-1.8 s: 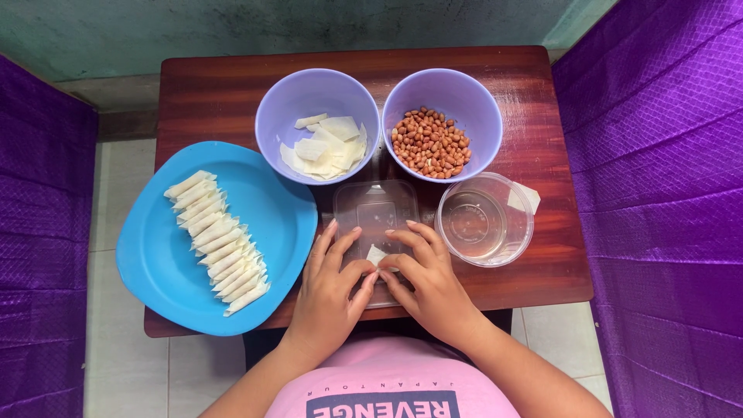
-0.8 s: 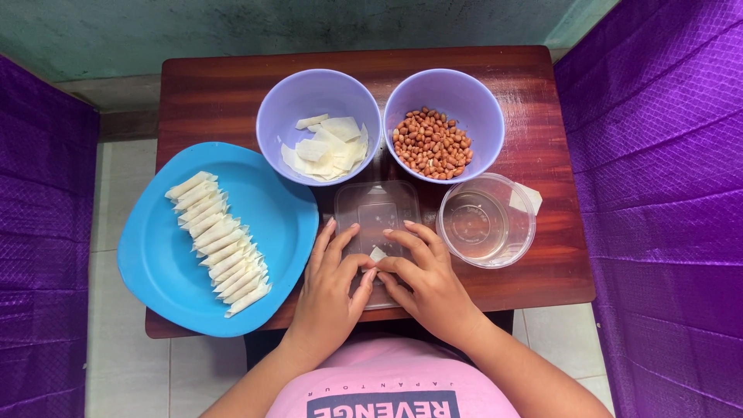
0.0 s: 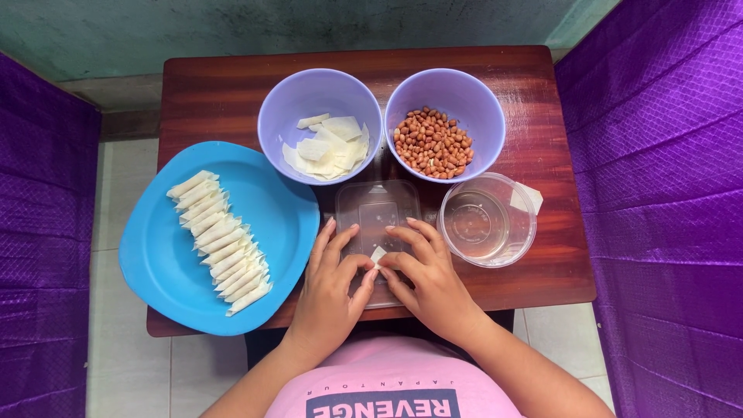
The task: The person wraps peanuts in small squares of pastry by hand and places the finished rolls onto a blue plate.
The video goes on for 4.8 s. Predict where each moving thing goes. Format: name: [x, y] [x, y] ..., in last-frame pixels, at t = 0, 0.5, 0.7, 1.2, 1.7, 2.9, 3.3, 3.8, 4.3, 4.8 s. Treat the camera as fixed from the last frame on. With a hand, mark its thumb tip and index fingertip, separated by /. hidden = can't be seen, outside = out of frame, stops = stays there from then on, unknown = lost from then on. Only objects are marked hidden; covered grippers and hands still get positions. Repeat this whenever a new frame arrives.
right hand: [385, 270]/[384, 265] [386, 269]/[382, 260] [401, 290]/[395, 271] [464, 258]/[463, 256] [438, 270]/[440, 259] [485, 266]/[478, 260] [470, 264]/[450, 247] [396, 282]/[382, 250] [399, 273]/[381, 240] [385, 266]/[386, 260]

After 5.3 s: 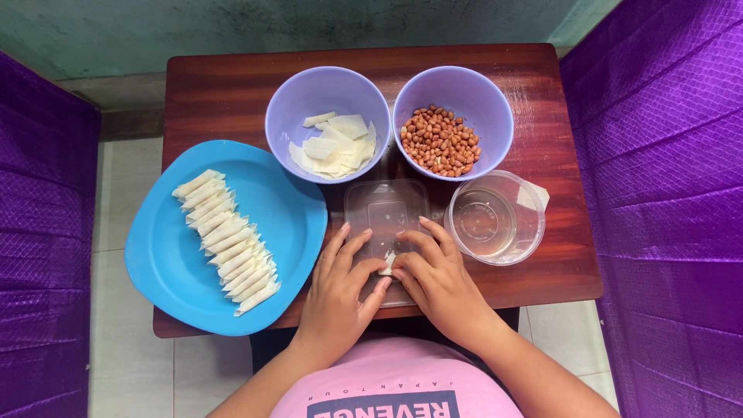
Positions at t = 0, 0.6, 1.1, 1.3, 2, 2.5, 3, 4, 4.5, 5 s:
white pastry wrapper roll: [388, 266] [391, 265] [390, 260] [390, 259] [385, 259] [388, 256] hidden hidden [406, 272] [401, 279]
left hand: [386, 279]/[384, 266] [387, 277]/[383, 274] [387, 273]/[384, 269] [386, 269]/[382, 264] [384, 265]/[378, 260] [382, 260]/[381, 254] [382, 260]/[381, 252] [388, 270]/[397, 251] [398, 280]/[399, 268] [398, 291]/[405, 281]
right hand: [397, 271]/[396, 266] [398, 277]/[396, 272] [401, 271]/[396, 263] [397, 270]/[397, 264] [398, 265]/[395, 258] [397, 258]/[394, 243] [395, 255]/[392, 250] [400, 266]/[398, 259] [413, 279]/[406, 262] [408, 293]/[402, 280]

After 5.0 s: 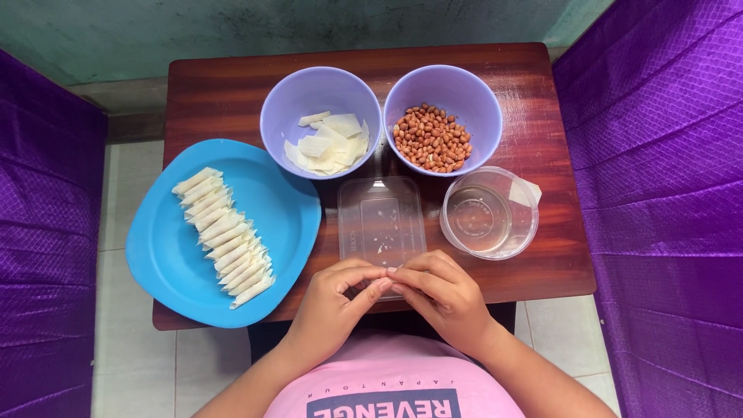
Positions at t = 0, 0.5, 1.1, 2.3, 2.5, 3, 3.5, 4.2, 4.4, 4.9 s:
white pastry wrapper roll: [391, 272] [364, 287] [246, 282] [186, 191] [185, 189] [190, 188] stops
flat white pastry piece: [342, 124] [342, 124] [342, 124] [342, 124] [342, 124] [342, 124] [342, 124] [342, 124] [328, 134] [327, 131]
left hand: [389, 283]/[397, 275] [356, 301]/[360, 281] [232, 291]/[232, 282] [171, 204]/[177, 194] [173, 206]/[178, 196] [173, 201]/[173, 192] [189, 197]/[186, 186] [285, 152]/[292, 138] [317, 154]/[318, 137] [322, 147]/[313, 149]
right hand: [398, 286]/[392, 273] [368, 291]/[362, 282] [256, 281]/[250, 278] [195, 191]/[196, 190] [195, 195]/[195, 194] [202, 191]/[202, 182] [201, 191]/[199, 186] [349, 127]/[341, 120] [347, 154]/[350, 146] [335, 141]/[338, 143]

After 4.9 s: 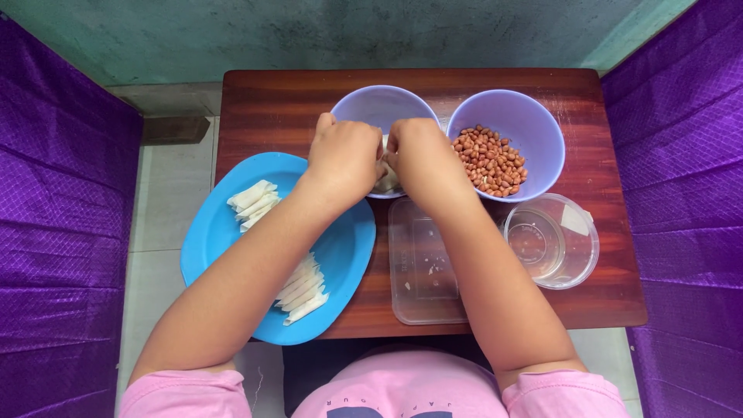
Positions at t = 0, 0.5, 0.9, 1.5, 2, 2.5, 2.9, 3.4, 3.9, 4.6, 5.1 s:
flat white pastry piece: [384, 145] [380, 146] [387, 137] [433, 286] [435, 260] [420, 263] [429, 266] [436, 266] [432, 265] [426, 264] [435, 261]
left hand: [377, 161]/[368, 163] [366, 149]/[370, 145] [375, 120]/[384, 103] [433, 302]/[444, 246] [431, 280]/[451, 253] [431, 314]/[417, 276] [430, 315]/[418, 271] [426, 316]/[429, 285] [432, 314]/[440, 297] [447, 328]/[440, 297] [463, 325]/[449, 299]
right hand: [394, 156]/[397, 158] [402, 150]/[401, 146] [410, 153]/[412, 145] [448, 303]/[442, 239] [457, 267]/[443, 229] [435, 293]/[428, 270] [447, 291]/[443, 273] [449, 299]/[441, 279] [451, 305]/[437, 282] [454, 297]/[438, 280] [459, 310]/[449, 283]

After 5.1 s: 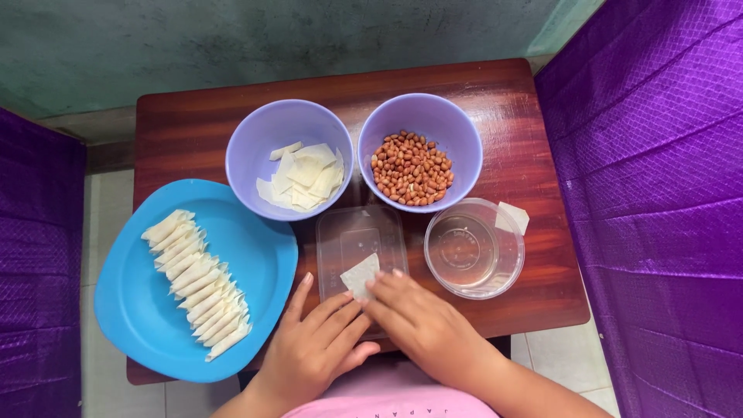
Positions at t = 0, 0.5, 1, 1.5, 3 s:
pinch of peanuts: hidden hidden hidden [427, 192] [364, 306]
left hand: [382, 343]/[367, 318] [403, 185]/[399, 199] [414, 177]/[410, 178] [423, 193]/[418, 193] [363, 315]/[355, 315]
right hand: [378, 327]/[365, 302] [448, 183]/[458, 193] [437, 192]/[434, 186] [432, 197]/[431, 190] [368, 309]/[362, 293]

